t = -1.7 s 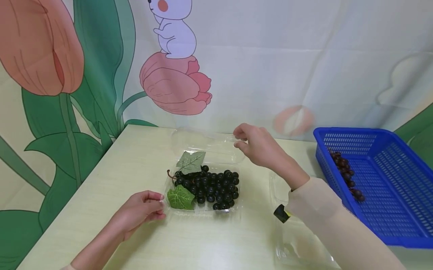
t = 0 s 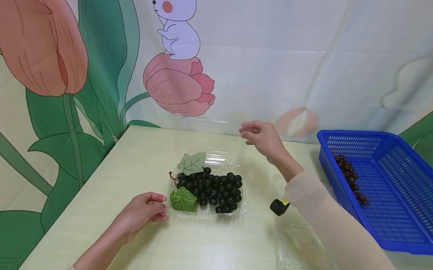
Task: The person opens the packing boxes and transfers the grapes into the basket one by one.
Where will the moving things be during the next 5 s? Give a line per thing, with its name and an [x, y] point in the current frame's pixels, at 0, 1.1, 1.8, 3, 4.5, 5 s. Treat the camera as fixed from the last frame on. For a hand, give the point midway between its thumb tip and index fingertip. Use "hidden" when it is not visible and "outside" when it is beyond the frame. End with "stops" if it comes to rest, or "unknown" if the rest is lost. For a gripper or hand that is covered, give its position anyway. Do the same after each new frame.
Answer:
right hand: [234, 130] [232, 145] [233, 154] [233, 160] stops

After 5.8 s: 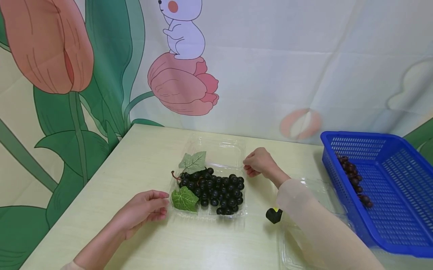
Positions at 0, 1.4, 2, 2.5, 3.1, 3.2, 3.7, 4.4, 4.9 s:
left hand: [170, 192] [174, 177] stops
right hand: [236, 160] [236, 160] [238, 155] [226, 150] [201, 155] [198, 156] [185, 160] [174, 167] [173, 173]

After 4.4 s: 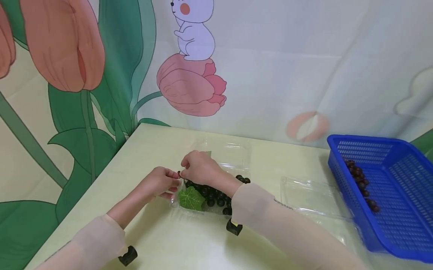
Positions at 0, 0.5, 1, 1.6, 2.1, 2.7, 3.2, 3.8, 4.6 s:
black grape bunch with green leaves: [214, 193] [214, 193] [214, 193] [214, 193] [218, 187] [217, 191] [219, 192] [223, 191] [227, 188]
right hand: [181, 166] [180, 172] [184, 175] [185, 172] [184, 172] [185, 169] [191, 170] [198, 168] [204, 167]

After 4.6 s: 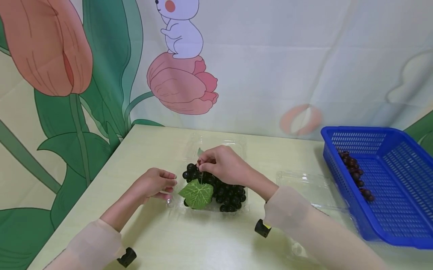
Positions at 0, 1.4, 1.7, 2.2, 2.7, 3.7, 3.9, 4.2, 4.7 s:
black grape bunch with green leaves: [216, 187] [224, 178] [225, 177] [229, 175] [233, 171] [241, 166] [243, 164] [244, 160] [249, 155]
right hand: [198, 166] [213, 151] [216, 150] [220, 146] [226, 142] [239, 133] [241, 131] [244, 128] [250, 121]

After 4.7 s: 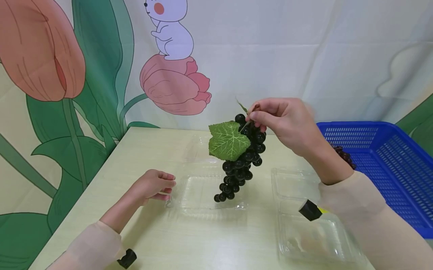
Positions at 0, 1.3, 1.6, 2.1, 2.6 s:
black grape bunch with green leaves: [240, 153] [254, 145] [267, 140] [297, 136] [322, 132]
right hand: [240, 120] [252, 107] [266, 102] [296, 96] [328, 89]

